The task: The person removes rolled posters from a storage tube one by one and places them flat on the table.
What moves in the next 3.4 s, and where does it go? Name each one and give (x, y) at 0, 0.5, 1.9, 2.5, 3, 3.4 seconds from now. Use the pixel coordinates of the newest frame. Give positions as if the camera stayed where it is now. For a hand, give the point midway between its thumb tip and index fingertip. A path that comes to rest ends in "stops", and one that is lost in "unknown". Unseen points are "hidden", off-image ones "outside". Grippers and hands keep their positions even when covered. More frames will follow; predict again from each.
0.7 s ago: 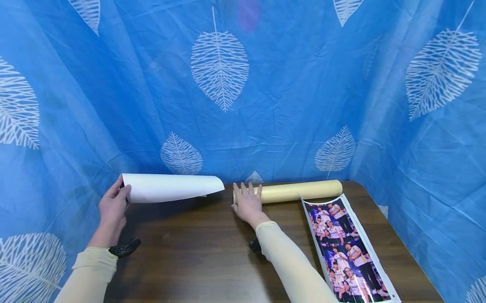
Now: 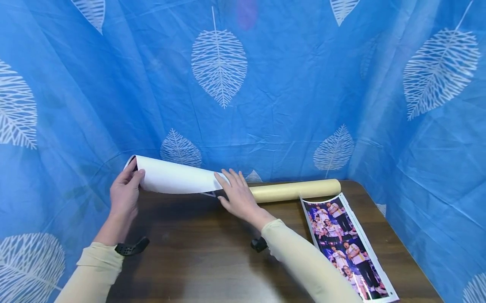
glossy group photo poster with white back: (181, 178) (191, 175) (246, 238) (258, 252) stops
left hand: (138, 163) (156, 155) (222, 223) (231, 243) (237, 246) (235, 241)
right hand: (219, 185) (221, 182) (272, 221) (280, 237) (283, 239) (285, 240)

